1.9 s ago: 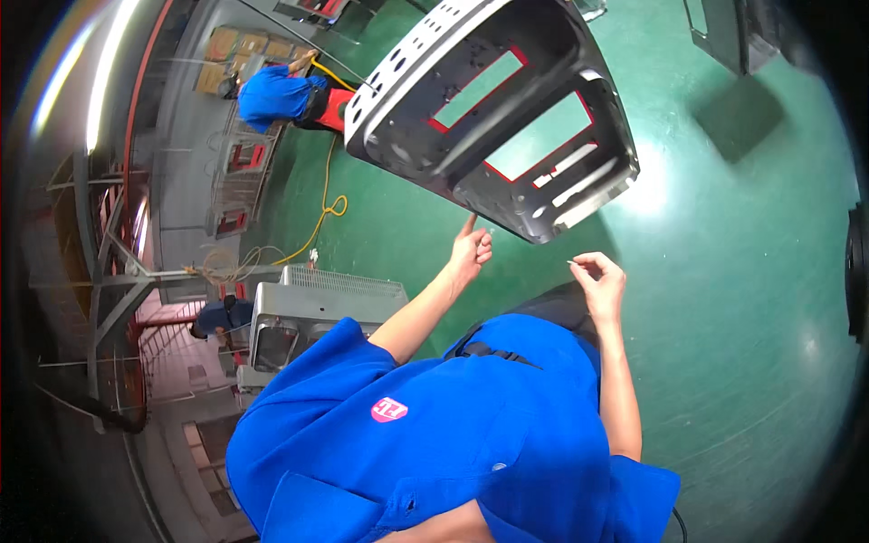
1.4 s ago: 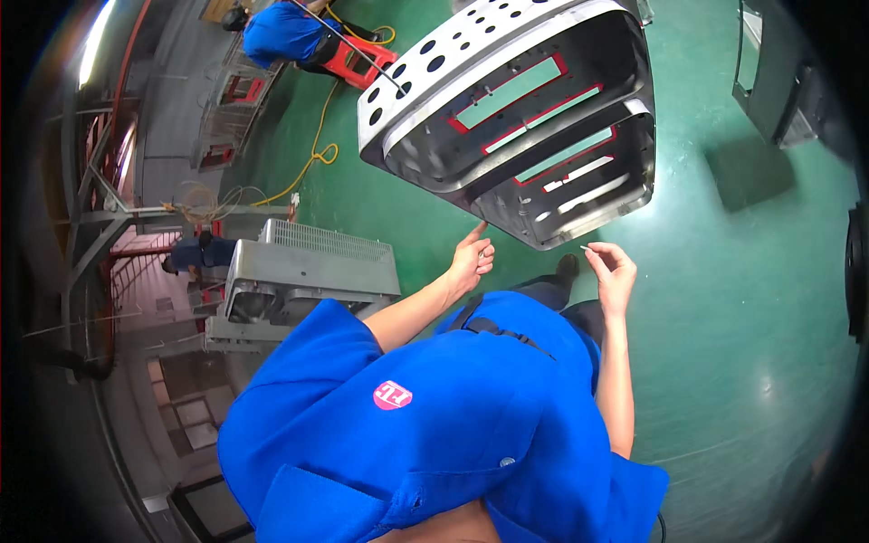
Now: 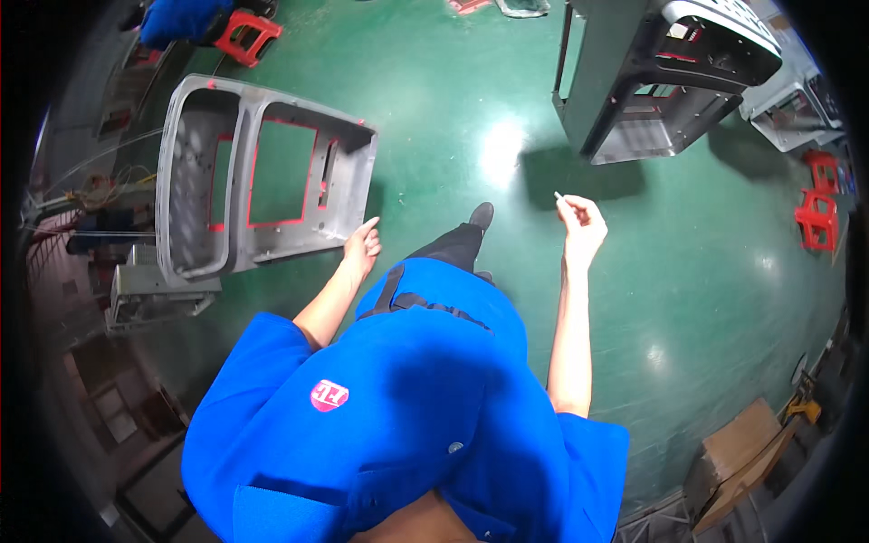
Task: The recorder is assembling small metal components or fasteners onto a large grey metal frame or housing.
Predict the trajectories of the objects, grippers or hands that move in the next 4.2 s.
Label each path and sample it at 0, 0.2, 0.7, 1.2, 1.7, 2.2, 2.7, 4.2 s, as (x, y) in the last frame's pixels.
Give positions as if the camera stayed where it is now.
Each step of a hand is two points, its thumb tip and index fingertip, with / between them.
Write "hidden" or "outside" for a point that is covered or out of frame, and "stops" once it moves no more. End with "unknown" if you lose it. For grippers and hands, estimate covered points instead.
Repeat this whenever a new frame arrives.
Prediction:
grey metal housing: (652, 75) (652, 75) (663, 58) (643, 66) (654, 72) (666, 54) (674, 48) (667, 40)
small white fastener: (558, 197) (611, 106) (646, 19) hidden hidden hidden hidden hidden
left hand: (371, 223)/(377, 217) (450, 137)/(463, 132) (608, 69)/(599, 47) (612, 95)/(600, 89) (623, 139)/(615, 138) (609, 91)/(596, 84) (673, 103)/(676, 116) (606, 84)/(590, 78)
right hand: (563, 202)/(568, 198) (616, 115)/(624, 115) (647, 26)/(655, 25) (628, 111)/(631, 102) (630, 164)/(634, 160) (661, 84)/(662, 78) (693, 109)/(688, 107) (646, 47)/(646, 45)

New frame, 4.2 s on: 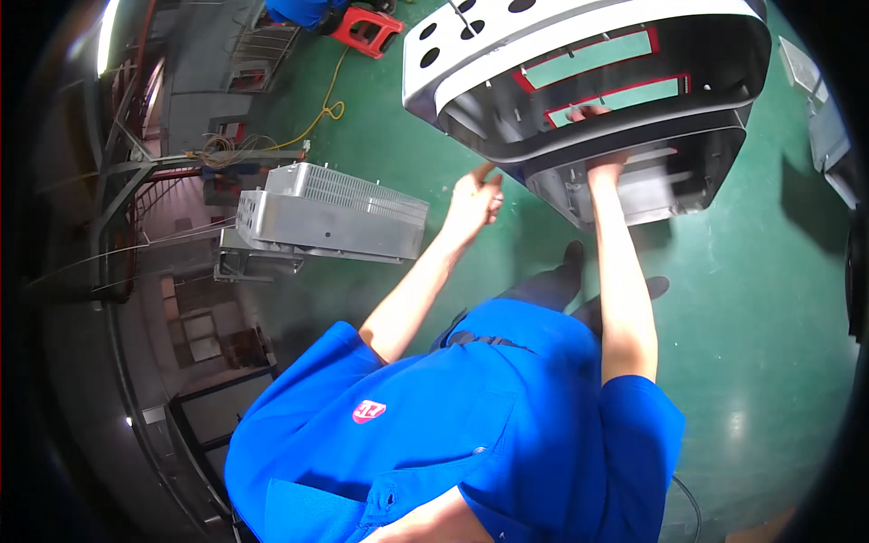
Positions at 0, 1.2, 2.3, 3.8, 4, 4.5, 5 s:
grey metal housing: (591, 102) (589, 134) (624, 146) (650, 121) (685, 114) (666, 116) (597, 147)
handful of small white fasteners: hidden hidden hidden (554, 285) (558, 280) (566, 287) (570, 299)
small white fastener: hidden hidden hidden (668, 63) (646, 51) hidden hidden
left hand: (500, 182)/(502, 170) (529, 215)/(513, 192) (526, 229)/(524, 229) (552, 260)/(552, 279) (556, 260)/(557, 277) (562, 265)/(567, 276) (564, 269)/(567, 271)
right hand: (589, 111)/(593, 106) (555, 98)/(560, 90) (548, 265)/(548, 257) (673, 77)/(675, 73) (649, 62)/(652, 57) (632, 48)/(637, 47) (626, 309)/(618, 296)

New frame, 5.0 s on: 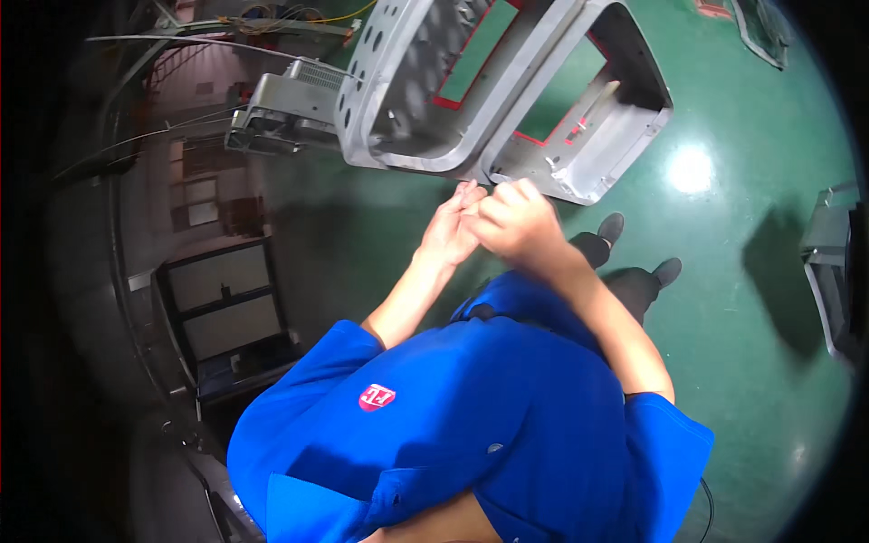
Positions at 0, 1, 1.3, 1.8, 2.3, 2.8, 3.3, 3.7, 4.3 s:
grey metal housing: (502, 88) (503, 73) (504, 76) (507, 79) (507, 71) (506, 83) (516, 91) (537, 77) (516, 77)
handful of small white fasteners: (466, 214) hidden hidden hidden hidden hidden hidden (470, 204) (444, 191)
left hand: (468, 187)/(470, 190) (465, 187)/(474, 180) (459, 185)/(452, 204) (459, 180)/(453, 187) (463, 173)/(461, 181) (470, 180)/(469, 193) (474, 187)/(468, 183) (459, 183)/(451, 183) (440, 176)/(441, 178)
right hand: (487, 234)/(476, 218) (458, 221)/(462, 210) (441, 229)/(445, 223) (564, 29)/(563, 24) outside outside outside (465, 198)/(467, 190) (452, 209)/(451, 201)

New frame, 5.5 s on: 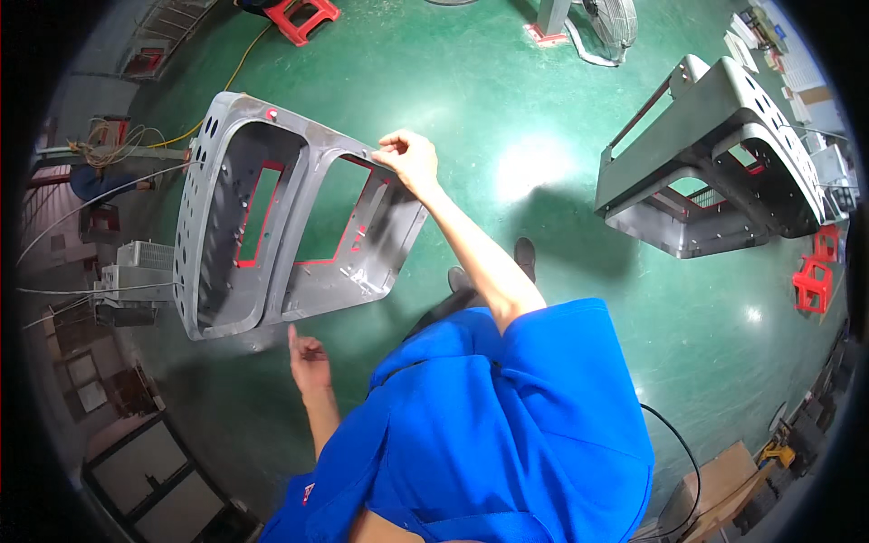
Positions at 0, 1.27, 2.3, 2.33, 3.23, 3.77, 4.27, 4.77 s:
grey metal housing: (292, 217) (260, 161) stops
grey metal housing: (709, 163) (709, 163) (720, 133) (721, 132) (717, 137) (708, 136) (694, 118) (689, 85)
handful of small white fasteners: (311, 353) (592, 216) (664, 115) (664, 114) (646, 85) (663, 82) (663, 79) (672, 78)
left hand: (293, 338)/(292, 323) (598, 195)/(611, 196) (672, 99)/(669, 99) (672, 97)/(668, 98) (665, 78)/(671, 87) (680, 72)/(675, 82) (685, 72)/(673, 77) (689, 67)/(682, 77)
right hand: (376, 156)/(384, 146) (619, 216)/(625, 206) (717, 89)/(722, 84) (716, 87)/(721, 83) (673, 94)/(682, 94) (648, 153)/(650, 153) (655, 134)/(656, 152) (669, 130)/(675, 145)

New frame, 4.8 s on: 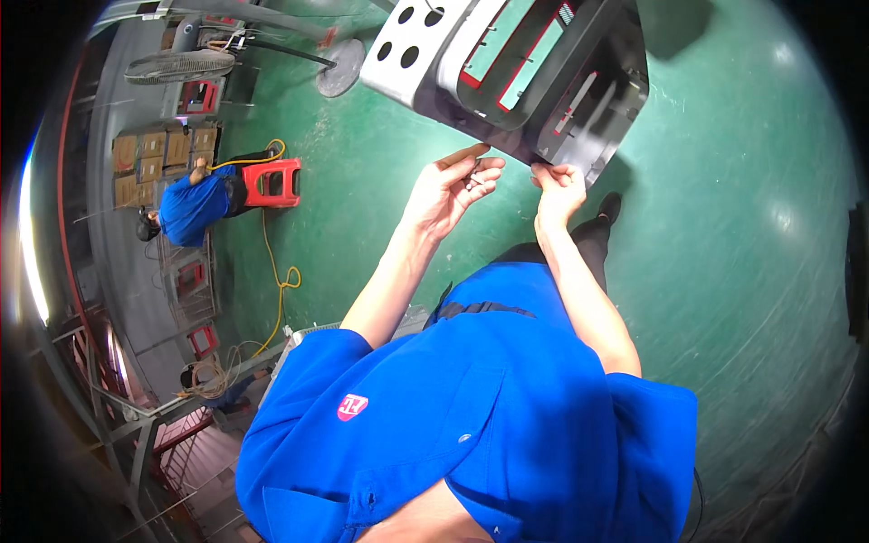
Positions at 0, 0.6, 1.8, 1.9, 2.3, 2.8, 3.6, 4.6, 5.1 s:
grey metal housing: (523, 75) (484, 58) (496, 48) (483, 46) (448, 73) (440, 31) (423, 46) (437, 93) (441, 77)
handful of small white fasteners: (471, 183) (471, 197) (620, 85) (581, 81) (529, 85) (519, 48) (489, 8) (486, 22) (483, 16)
small white fastener: hidden (563, 176) (661, 13) outside outside outside outside stops
left hand: (470, 157)/(485, 148) (468, 178)/(473, 165) (612, 70)/(613, 69) (563, 70)/(571, 67) (503, 77)/(511, 68) (495, 39)/(505, 36) (464, 1)/outside (460, 21)/(472, 10) (456, 14)/(465, 4)
right hand: (537, 164)/(554, 168) (558, 178)/(564, 180) (650, 46)/(643, 41) (623, 21)/(616, 18) outside outside (505, 2)/outside outside outside

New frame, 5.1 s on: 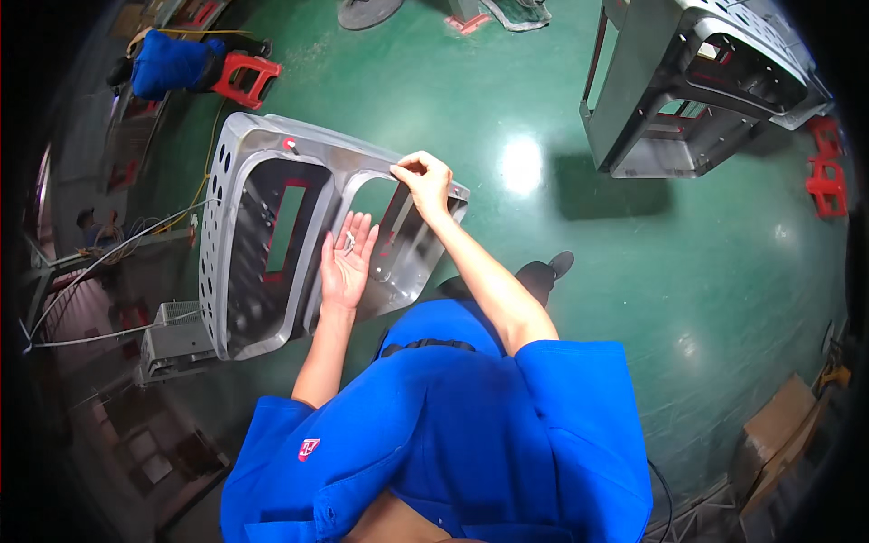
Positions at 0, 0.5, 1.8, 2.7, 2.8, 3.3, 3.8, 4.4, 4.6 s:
grey metal housing: (693, 88) (693, 88) (648, 103) (635, 73) (634, 68) (680, 58) (697, 66) stops
handful of small white fasteners: (348, 243) (512, 235) hidden hidden hidden hidden hidden (749, 146) hidden
left hand: (325, 232)/(348, 213) (513, 225)/(524, 212) (631, 129)/(615, 109) (635, 131)/(613, 109) (635, 130)/(614, 109) (650, 154)/(636, 154) (735, 167)/(738, 177) (750, 126)/(750, 136) (747, 128)/(754, 139)
right hand: (393, 169)/(399, 166) (531, 210)/(531, 201) (593, 170)/(595, 172) (596, 167)/(595, 167) (600, 173)/(599, 172) (678, 178)/(676, 173) (747, 183)/(749, 179) (775, 152)/(776, 146) (773, 155)/(775, 147)

